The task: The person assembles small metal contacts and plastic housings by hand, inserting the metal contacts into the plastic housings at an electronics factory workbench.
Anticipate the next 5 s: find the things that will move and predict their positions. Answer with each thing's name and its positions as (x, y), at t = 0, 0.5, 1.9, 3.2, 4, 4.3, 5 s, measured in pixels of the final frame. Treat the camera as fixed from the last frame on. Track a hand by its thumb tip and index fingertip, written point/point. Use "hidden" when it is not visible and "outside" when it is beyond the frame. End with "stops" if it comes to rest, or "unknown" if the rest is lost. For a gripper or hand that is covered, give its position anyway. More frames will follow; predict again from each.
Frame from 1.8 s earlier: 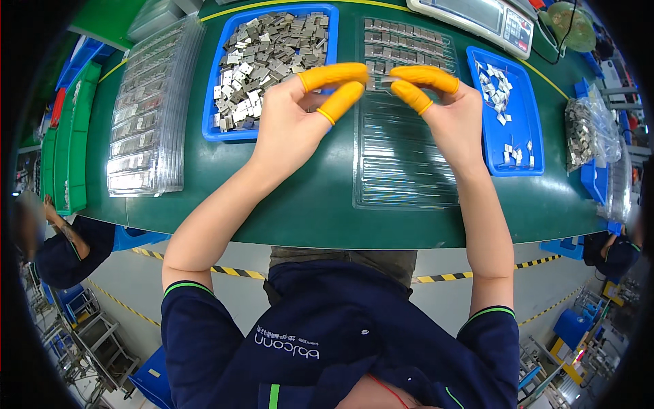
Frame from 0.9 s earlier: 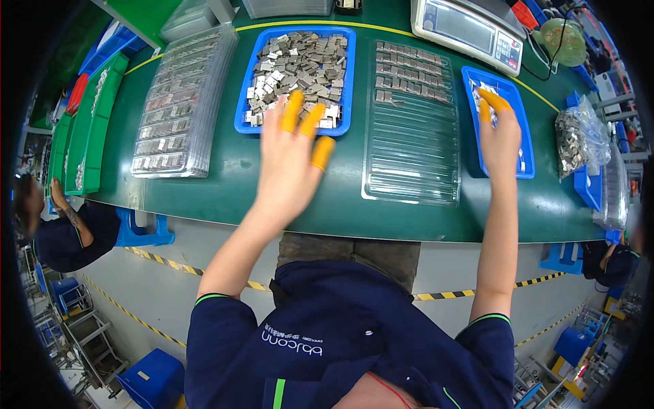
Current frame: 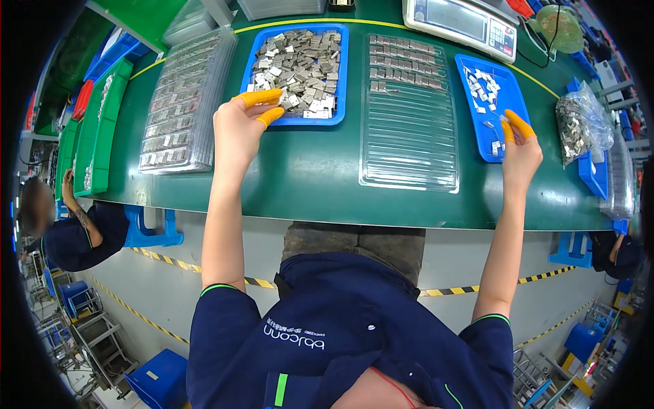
small metal shell: (282, 99) (399, 174) (379, 167) (389, 88) stops
white plastic insert with wire: (504, 119) (410, 173) hidden hidden hidden hidden hidden
left hand: (277, 110)/(274, 95) (394, 185)/(392, 162) (373, 186)/(372, 163) (321, 162)/(311, 120) (301, 95)/(296, 63) (328, 69)/(323, 54) (333, 67)/(327, 59)
right hand: (504, 127)/(508, 117) (415, 185)/(421, 164) (387, 170)/(384, 158) (454, 124)/(452, 110) (401, 103)/(400, 91) (419, 94)/(413, 82) (475, 100)/(477, 88)

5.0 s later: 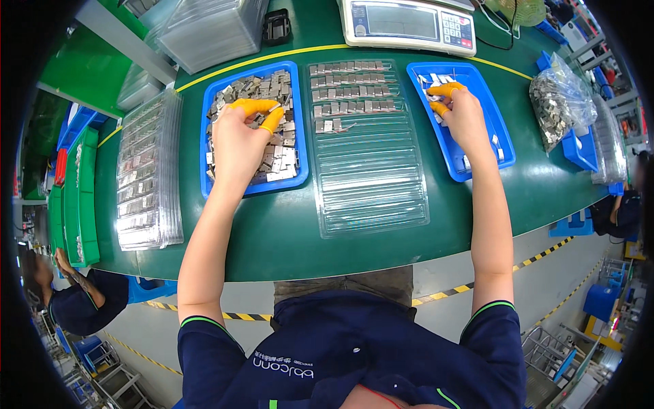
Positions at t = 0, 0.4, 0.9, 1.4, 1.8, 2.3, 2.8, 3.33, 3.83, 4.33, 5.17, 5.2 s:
small metal shell: (276, 106) (279, 109) (286, 116) (309, 134) (314, 136) (319, 135) (324, 156) (346, 109) (346, 123) stops
white plastic insert with wire: hidden hidden (446, 81) (374, 83) (328, 137) (334, 133) (338, 159) hidden hidden hidden hidden hidden
left hand: (274, 114)/(267, 106) (281, 114)/(277, 97) (290, 120)/(290, 107) (307, 142)/(304, 121) (309, 143)/(308, 127) (312, 146)/(308, 128) (317, 162)/(319, 145) (327, 154)/(324, 125) (337, 163)/(325, 134) (256, 117)/(252, 100) (270, 117)/(266, 107) (269, 115)/(266, 106)
right hand: (438, 106)/(438, 93) (457, 84)/(457, 73) (454, 86)/(458, 79) (389, 90)/(389, 72) (342, 144)/(339, 123) (347, 146)/(344, 125) (338, 161)/(333, 146) (361, 115)/(358, 102) (365, 127)/(362, 118) (443, 100)/(447, 87) (453, 98)/(457, 91) (454, 95)/(458, 89)

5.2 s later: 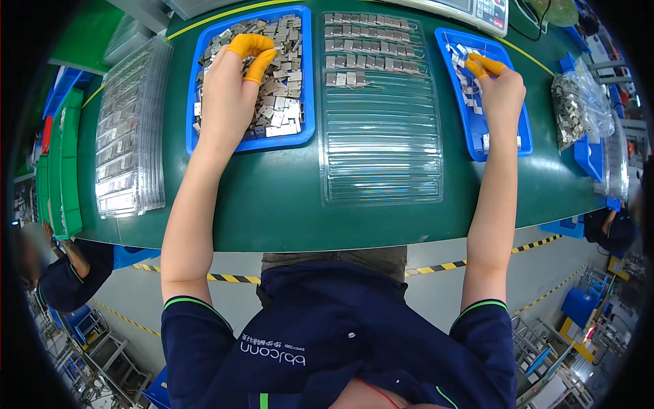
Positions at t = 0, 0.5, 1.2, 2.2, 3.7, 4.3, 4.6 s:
small metal shell: (277, 48) (334, 92) (336, 95) (371, 78) stops
white plastic insert with wire: (464, 61) (357, 80) (348, 93) hidden hidden hidden hidden
small metal shell: hidden hidden hidden hidden (288, 66) (344, 105) (346, 108)
white plastic insert with wire: hidden hidden hidden hidden (452, 65) (370, 74) (354, 99)
left hand: (274, 63)/(270, 52) (326, 99)/(332, 84) (325, 101)/(331, 88) (309, 91)/(310, 74) (288, 76)/(277, 67) (330, 106)/(330, 92) (341, 116)/(343, 97)
right hand: (479, 73)/(483, 67) (370, 84)/(354, 75) (357, 103)/(351, 92) (388, 84)/(395, 75) (460, 75)/(465, 68) (389, 80)/(388, 60) (361, 104)/(350, 88)

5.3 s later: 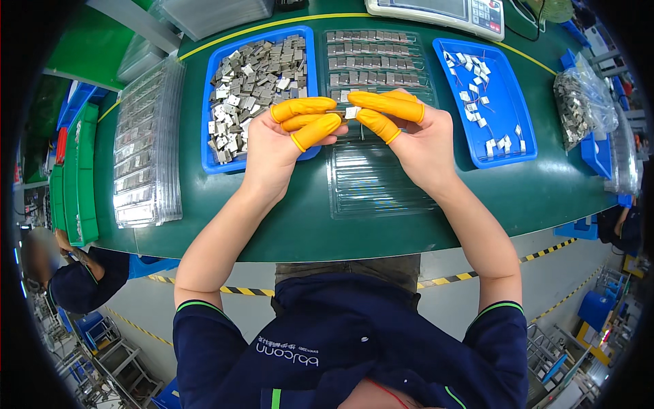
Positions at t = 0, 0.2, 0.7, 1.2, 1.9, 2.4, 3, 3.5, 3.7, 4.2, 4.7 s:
small metal shell: (338, 112) (341, 117) (352, 136) (368, 94) (385, 95) stops
white plastic insert with wire: (352, 112) (349, 118) (360, 140) hidden hidden hidden hidden hidden hidden hidden hidden
small metal shell: hidden hidden hidden hidden hidden (288, 83) (329, 100) (343, 114) (345, 114) (345, 109) (348, 115)
white plastic insert with wire: hidden hidden hidden hidden hidden (459, 77) (413, 73) (356, 102) (366, 94) (358, 100) (355, 115)
left hand: (329, 119)/(330, 105) (332, 123)/(330, 109) (338, 143)/(341, 127) (332, 114)/(330, 94) (277, 87)/(271, 69) (286, 92)/(276, 82) (324, 110)/(321, 94) (340, 127)/(339, 111) (342, 126)/(339, 110) (339, 123)/(337, 105) (335, 126)/(336, 111)
right hand: (366, 119)/(360, 98) (366, 126)/(359, 105) (358, 150)/(358, 132) (385, 108)/(384, 93) (476, 73)/(474, 60) (464, 83)/(467, 75) (424, 72)/(421, 59) (368, 112)/(361, 93) (379, 101)/(375, 84) (371, 106)/(366, 93) (365, 123)/(360, 108)

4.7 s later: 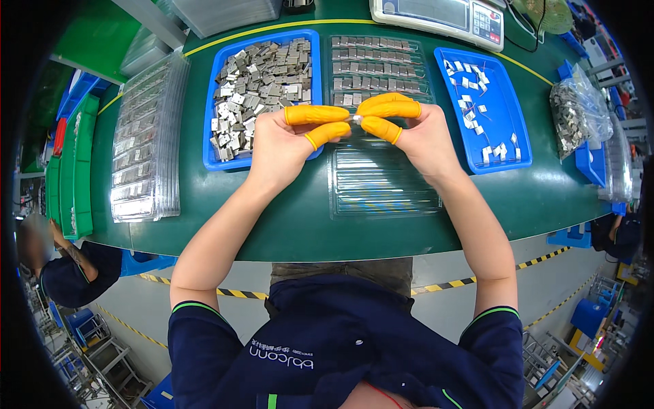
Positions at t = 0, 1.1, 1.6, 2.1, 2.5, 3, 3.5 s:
small metal shell: (348, 119) (395, 102) (395, 102) (395, 102) (395, 102) hidden hidden
small metal shell: hidden hidden hidden hidden (280, 95) (331, 100) (341, 118)
white plastic insert with wire: hidden hidden hidden hidden (468, 71) (365, 98) (350, 115)
left hand: (337, 128)/(337, 115) (317, 112)/(316, 98) (275, 91)/(265, 82) (280, 95)/(275, 84) (272, 101)/(265, 87) (323, 108)/(324, 93) (335, 129)/(339, 111)
right hand: (366, 127)/(362, 112) (409, 104)/(411, 93) (473, 100)/(474, 93) (474, 91)/(477, 82) (471, 79)/(475, 71) (376, 105)/(374, 89) (365, 124)/(363, 107)

